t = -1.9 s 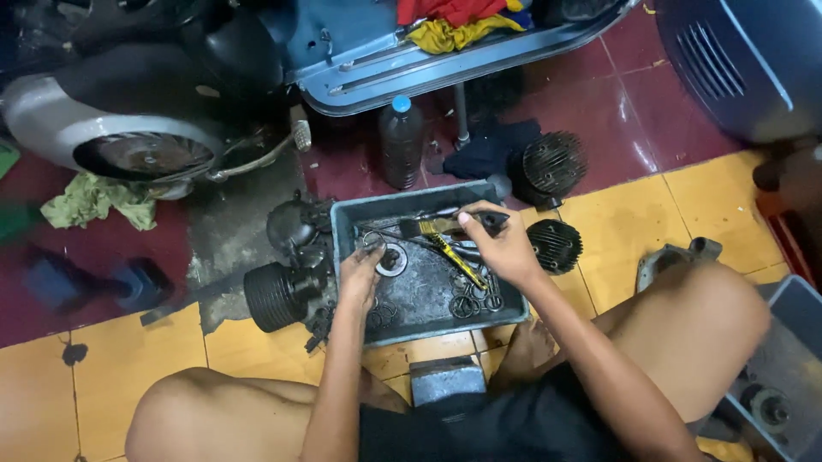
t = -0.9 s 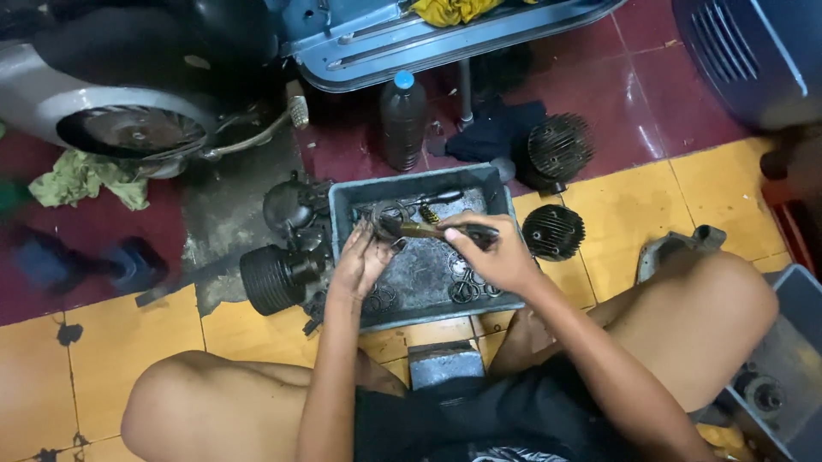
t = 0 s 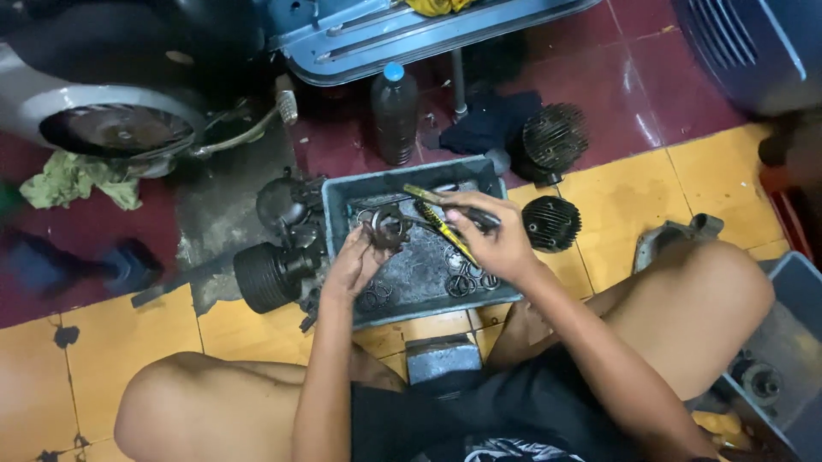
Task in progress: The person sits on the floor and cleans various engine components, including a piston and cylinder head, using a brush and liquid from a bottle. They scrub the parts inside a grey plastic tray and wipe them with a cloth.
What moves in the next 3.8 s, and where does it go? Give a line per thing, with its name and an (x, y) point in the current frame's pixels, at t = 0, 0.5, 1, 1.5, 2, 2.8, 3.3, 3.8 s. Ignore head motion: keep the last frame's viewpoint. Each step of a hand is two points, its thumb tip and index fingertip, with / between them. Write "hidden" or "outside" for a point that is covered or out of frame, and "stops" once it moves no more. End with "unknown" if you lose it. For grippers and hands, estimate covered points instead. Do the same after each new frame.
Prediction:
black-handled paintbrush: (447, 204) (432, 224) (439, 214) (433, 224) (437, 210) (439, 233) (448, 212) (443, 202)
right hand: (443, 211)/(441, 208) (446, 222)/(439, 220) (444, 213)/(442, 208) (436, 228)/(430, 232) (441, 205)/(438, 208) (441, 228)/(438, 235) (452, 212)/(449, 217) (450, 204)/(446, 202)

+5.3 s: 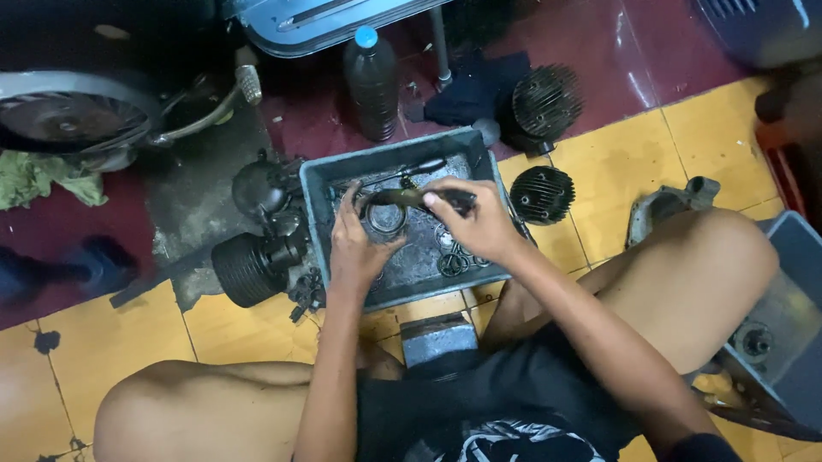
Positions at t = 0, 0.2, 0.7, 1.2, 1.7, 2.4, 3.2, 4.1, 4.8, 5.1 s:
black-handled paintbrush: (419, 199) (417, 217) (437, 205) (417, 203) (430, 198) (435, 205) (441, 196) (438, 192) (455, 176) (453, 178)
round metal gear ring: (384, 216) (384, 217) (382, 208) (352, 211) (371, 212) (376, 213) (377, 211) (381, 213) (381, 221) (374, 216)
left hand: (407, 240)/(356, 179) (406, 235)/(357, 178) (400, 230)/(325, 185) (324, 199)/(342, 194) (361, 210)/(360, 199) (360, 213)/(362, 201) (372, 221)/(364, 196) (382, 226)/(367, 206) (406, 243)/(388, 208) (396, 237)/(376, 204)
right hand: (426, 203)/(422, 202) (420, 215)/(413, 218) (424, 208)/(420, 198) (427, 208)/(424, 207) (447, 197)/(438, 200) (446, 201)/(441, 198) (453, 192)/(449, 182) (449, 184)/(448, 173) (467, 162)/(464, 162) (466, 168)/(460, 166)

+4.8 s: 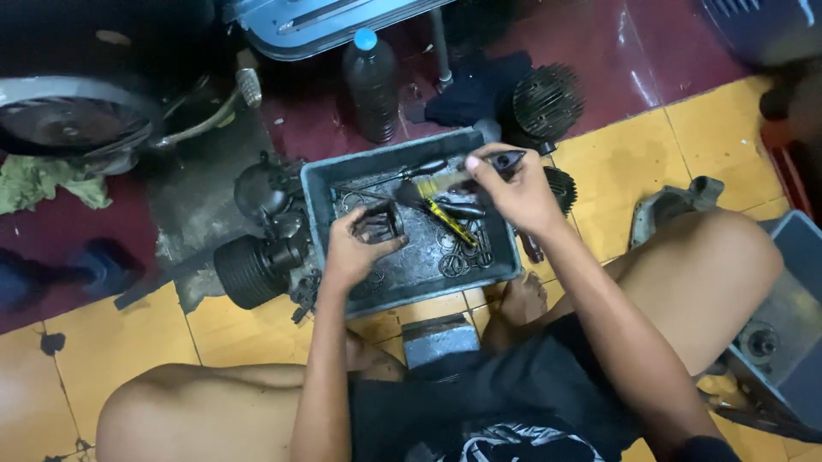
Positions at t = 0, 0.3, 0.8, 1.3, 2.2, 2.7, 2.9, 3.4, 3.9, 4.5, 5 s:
black-handled paintbrush: (455, 178) (452, 180) (433, 205) (413, 212) (429, 215) (442, 206) (441, 223) (445, 211) (445, 191) (440, 202) (438, 206)
round metal gear ring: (381, 223) (374, 218) (363, 215) (353, 206) (376, 216) (376, 222) (375, 222) (383, 225) (384, 226) (361, 217) (375, 217)
left hand: (407, 245)/(388, 209) (396, 239)/(377, 205) (361, 206)/(355, 205) (323, 202)/(342, 200) (362, 215)/(365, 207) (365, 220)/(366, 205) (366, 222)/(366, 206) (377, 225)/(370, 221) (376, 225)/(369, 218) (354, 220)/(343, 214) (368, 219)/(361, 207)
right hand: (467, 164)/(464, 164) (465, 169)/(459, 168) (440, 201)/(435, 200) (418, 229)/(411, 220) (432, 226)/(418, 221) (452, 206)/(446, 200) (453, 219)/(448, 221) (454, 206)/(447, 208) (459, 192)/(456, 189) (460, 185)/(455, 185) (444, 199)/(445, 199)

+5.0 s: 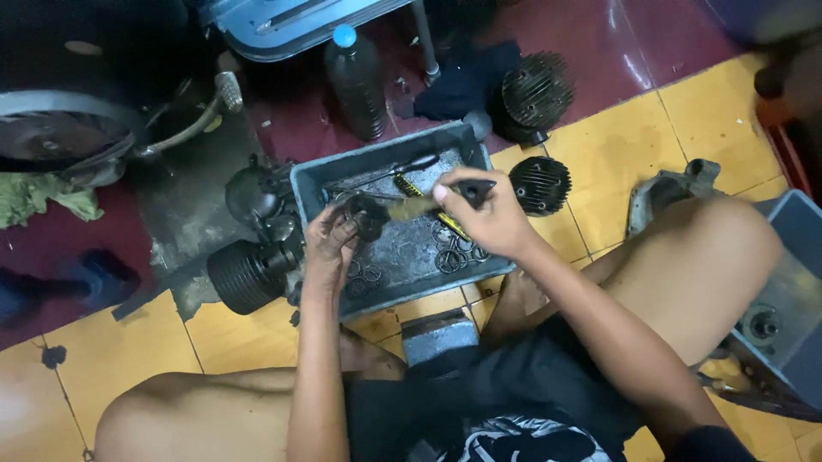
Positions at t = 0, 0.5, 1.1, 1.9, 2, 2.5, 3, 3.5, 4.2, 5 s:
black-handled paintbrush: (425, 204) (422, 190) (417, 210) (434, 211) (448, 179) (448, 171) (431, 199) (443, 246) stops
round metal gear ring: (363, 217) (365, 223) (370, 233) (373, 228) (366, 219) (368, 219) (359, 212) (363, 223) (393, 235) (404, 230)
left hand: (356, 220)/(349, 207) (351, 216)/(354, 206) (348, 219)/(364, 212) (378, 222)/(377, 210) (396, 229)/(375, 209) (399, 235)/(373, 200) (355, 211)/(345, 198) (353, 207)/(344, 208) (382, 242)/(384, 238) (396, 230)/(392, 225)
right hand: (431, 197)/(431, 196) (434, 190)/(432, 187) (426, 209)/(422, 214) (445, 201)/(440, 208) (465, 165)/(459, 170) (447, 173)/(446, 170) (425, 197)/(422, 188) (459, 238)/(460, 232) (416, 224)/(418, 220) (416, 230)/(417, 218)

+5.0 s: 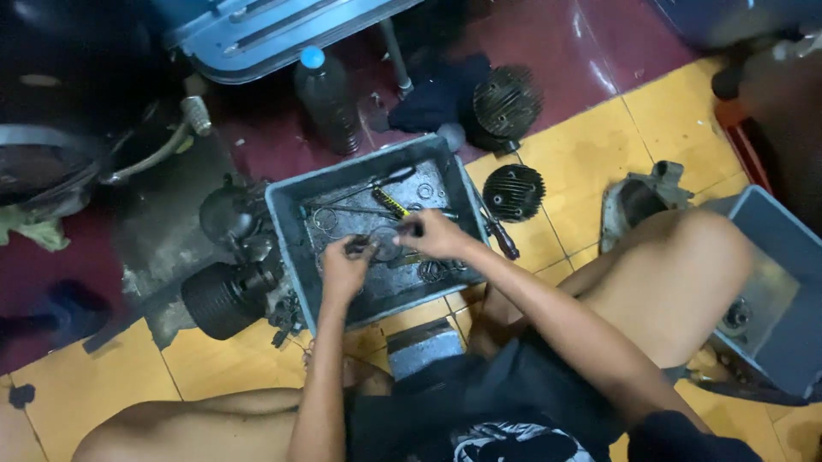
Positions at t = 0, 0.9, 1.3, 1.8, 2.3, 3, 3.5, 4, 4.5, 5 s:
round metal gear ring: (384, 244) (382, 249) (384, 253) (434, 188) (512, 91) stops
dark piston with pin: (451, 137) (448, 126) (458, 108) (592, 69) (605, 136) (599, 138) (611, 129) (497, 164) (387, 255) (382, 287)
left hand: (376, 244)/(371, 239) (380, 253)/(378, 249) (386, 256)/(381, 250) (449, 189)/(446, 188) (494, 88)/(491, 86) (488, 91)/(484, 88) (479, 85)/(467, 90) (440, 207)/(422, 169) (379, 265)/(364, 232) (369, 275)/(380, 263)
right hand: (396, 243)/(397, 231) (456, 140)/(443, 130) (466, 133)/(451, 94) (558, 127)/(567, 59) (581, 172)/(585, 124) (573, 178)/(579, 135) (584, 172)/(585, 128) (508, 203)/(485, 127) (408, 277)/(396, 218) (388, 315)/(375, 261)

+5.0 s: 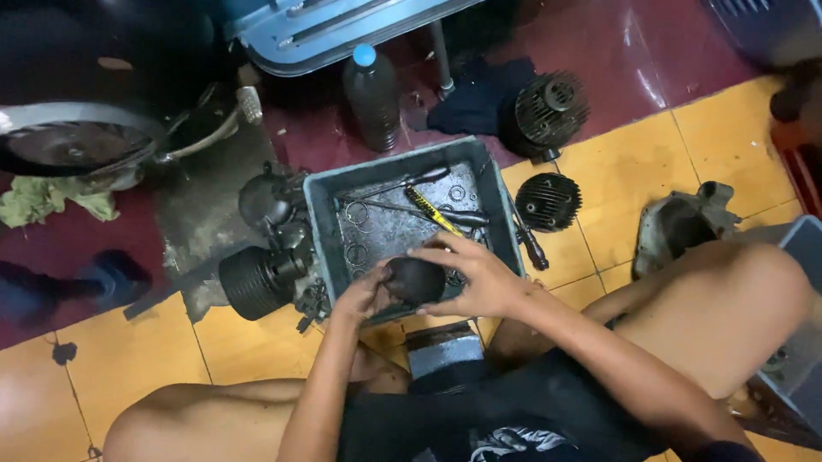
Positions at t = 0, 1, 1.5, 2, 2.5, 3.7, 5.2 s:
black-handled paintbrush: (450, 259) (450, 259) (450, 259) (450, 259) (450, 259) (462, 240) (446, 238)
dark piston with pin: (415, 280) (414, 277) (402, 254) (362, 259) (365, 239) (364, 227) (380, 242)
yellow and black wire brush: (434, 213) (434, 213) (434, 213) (435, 214) (431, 208) (419, 242) (419, 242)
left hand: (397, 268)/(409, 257) (409, 296)/(413, 271) (391, 254)/(394, 240) (329, 245)/(355, 237) (334, 237)/(355, 227) (334, 229)/(350, 221) (358, 245)/(368, 236)
right hand: (418, 308)/(410, 253) (428, 305)/(412, 247) (426, 284)/(421, 216) (452, 237)/(457, 219) (456, 232)/(455, 214) (466, 243)/(466, 230) (440, 252)/(437, 247)

